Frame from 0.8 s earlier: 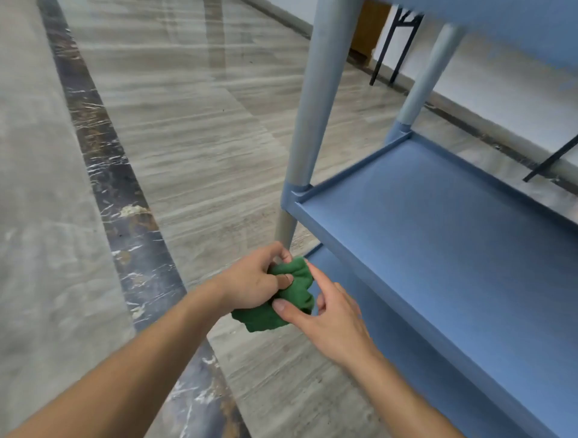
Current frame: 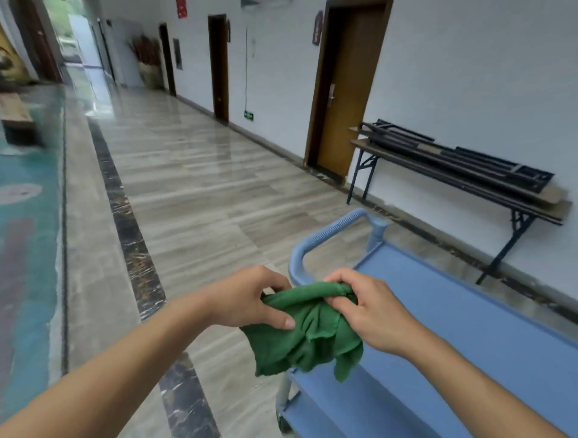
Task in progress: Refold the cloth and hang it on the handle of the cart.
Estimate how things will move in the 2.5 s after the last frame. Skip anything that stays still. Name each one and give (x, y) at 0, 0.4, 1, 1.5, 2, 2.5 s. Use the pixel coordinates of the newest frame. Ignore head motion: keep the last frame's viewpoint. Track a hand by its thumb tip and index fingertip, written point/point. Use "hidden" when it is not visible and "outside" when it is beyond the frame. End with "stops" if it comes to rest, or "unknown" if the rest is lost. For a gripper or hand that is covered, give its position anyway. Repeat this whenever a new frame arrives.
green cloth: (305, 330) (366, 209) (404, 192) (404, 166) (375, 173) (368, 225)
left hand: (297, 320)/(294, 305) (335, 171)/(330, 148) (381, 170)/(388, 147) (382, 152)/(387, 143) (364, 158)/(360, 153) (356, 209)/(347, 204)
right hand: (326, 293)/(322, 293) (410, 215)/(399, 182) (444, 189)/(418, 188) (415, 135)/(399, 166) (391, 163)/(391, 172) (374, 204)/(369, 204)

